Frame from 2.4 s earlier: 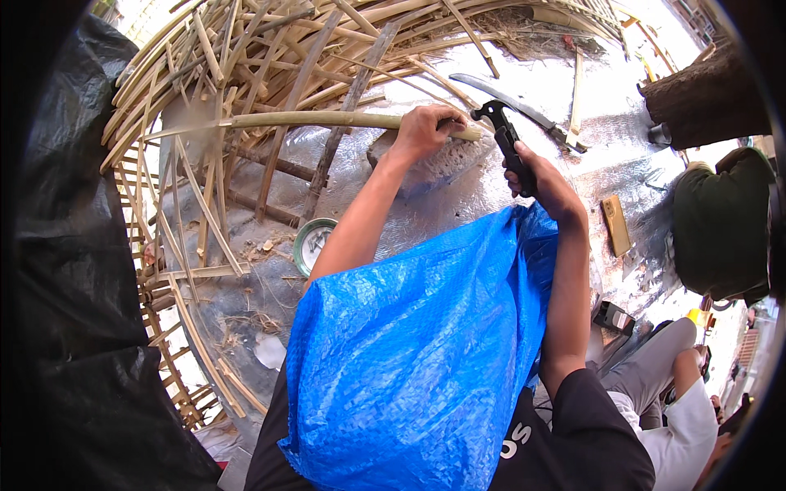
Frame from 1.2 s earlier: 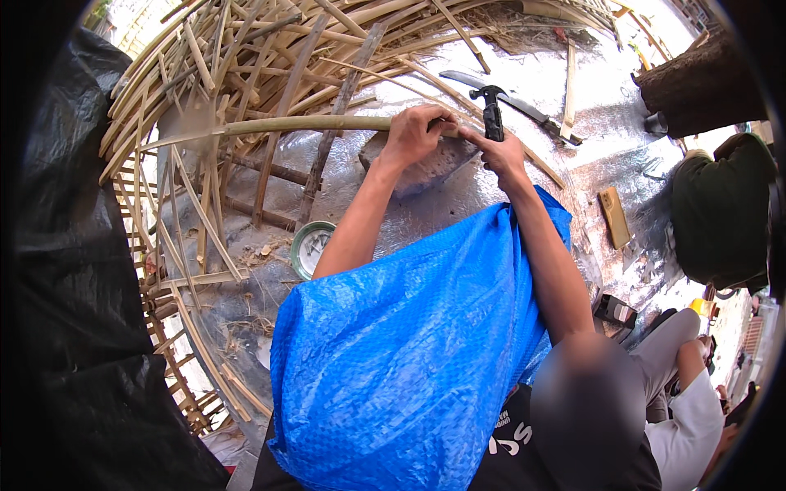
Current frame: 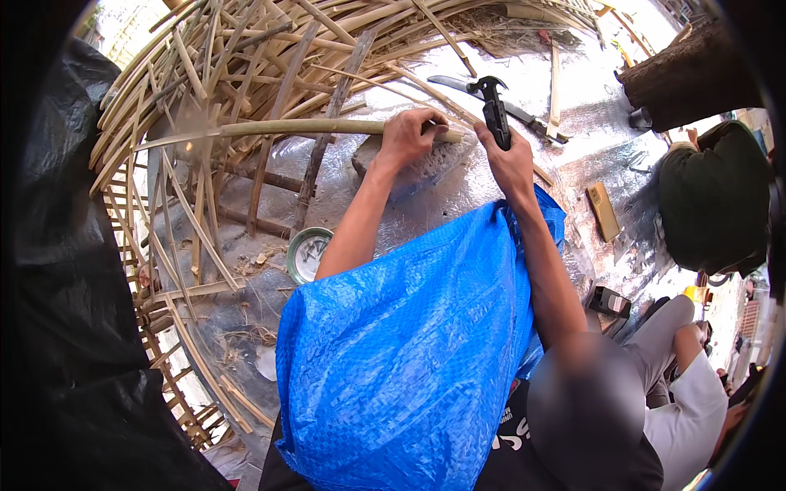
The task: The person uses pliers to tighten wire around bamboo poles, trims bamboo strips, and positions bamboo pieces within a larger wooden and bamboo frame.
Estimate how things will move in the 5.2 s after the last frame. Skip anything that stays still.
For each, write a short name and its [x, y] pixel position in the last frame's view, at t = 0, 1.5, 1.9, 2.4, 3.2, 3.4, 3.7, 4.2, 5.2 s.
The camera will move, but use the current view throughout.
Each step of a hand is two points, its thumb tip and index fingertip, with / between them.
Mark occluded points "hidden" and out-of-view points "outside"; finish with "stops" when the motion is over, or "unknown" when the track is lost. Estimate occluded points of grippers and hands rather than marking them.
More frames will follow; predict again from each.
black multi-tool hammer with pliers: [495, 114] [447, 141] [443, 136] [441, 136] [454, 131] [478, 125] [479, 125] [471, 124] [455, 126]
left hand: [443, 129]/[445, 124] [456, 129]/[451, 127] [455, 128]/[451, 125] [452, 129]/[449, 127] [439, 115]/[439, 111] [432, 113]/[433, 108] [444, 121]/[440, 117] [444, 116]/[439, 112] [437, 113]/[435, 113]

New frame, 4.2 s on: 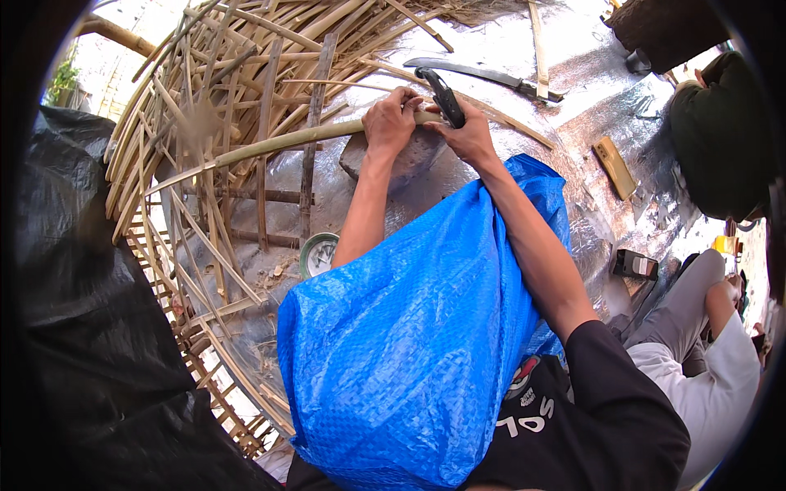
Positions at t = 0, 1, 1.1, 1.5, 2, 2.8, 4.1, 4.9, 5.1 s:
black multi-tool hammer with pliers: [447, 101] [432, 107] [434, 106] [436, 108] [435, 109] [454, 103] [459, 101] stops
right hand: [425, 124]/[434, 100] [429, 123]/[439, 115] [427, 122]/[440, 114] [434, 123]/[441, 116] [431, 123]/[440, 115] [429, 119]/[444, 114] [427, 118]/[451, 119] stops

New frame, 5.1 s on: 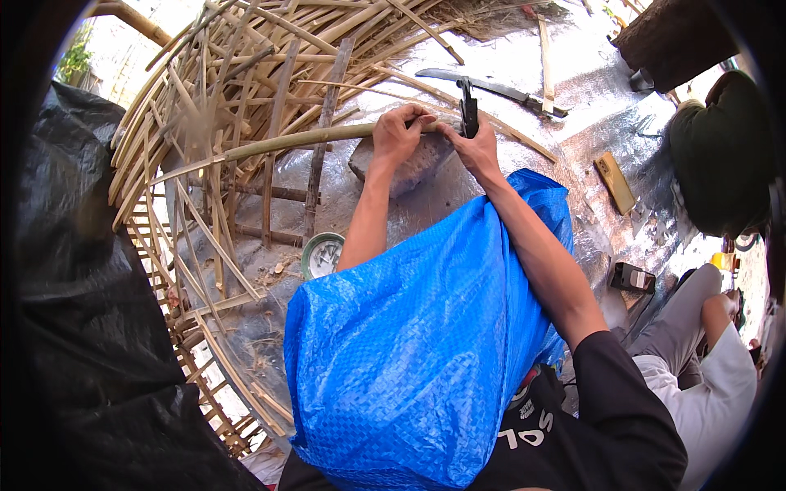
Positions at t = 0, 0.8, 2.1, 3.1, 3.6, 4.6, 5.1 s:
left hand: [426, 119]/[427, 119] [428, 121]/[429, 118] [435, 124]/[433, 120] [433, 120]/[430, 119] [435, 116]/[428, 114] [47, 244]/[43, 217] [48, 255]/[37, 226]

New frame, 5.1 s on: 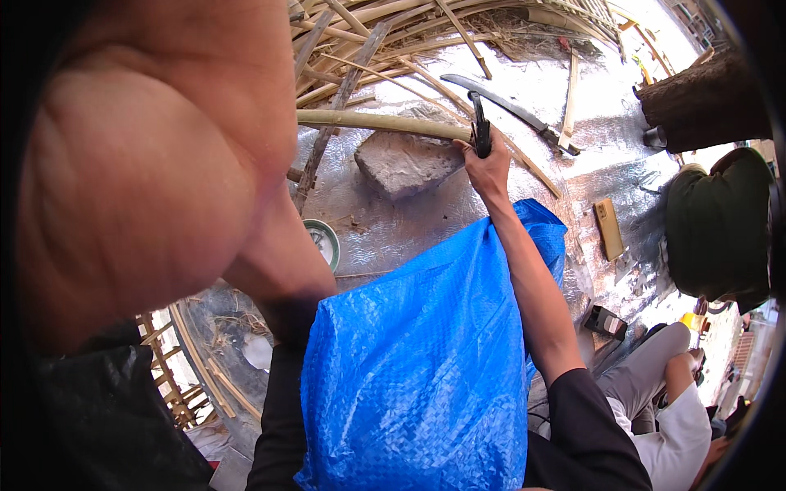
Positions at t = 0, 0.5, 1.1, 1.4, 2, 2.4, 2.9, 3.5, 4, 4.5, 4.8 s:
black multi-tool hammer with pliers: [481, 129] [481, 133] [475, 131] [476, 134] [480, 133] [483, 134] [485, 132] [485, 131] [485, 131] [499, 139] [486, 137]
right hand: [461, 141]/[475, 141] [461, 145]/[478, 146] [459, 145]/[474, 137] [458, 144]/[475, 138] [461, 141]/[470, 129] [462, 141]/[470, 130] [462, 139]/[470, 125] [464, 141]/[471, 128] [463, 140]/[469, 127] [484, 134]/[482, 160] [493, 137]/[477, 166]

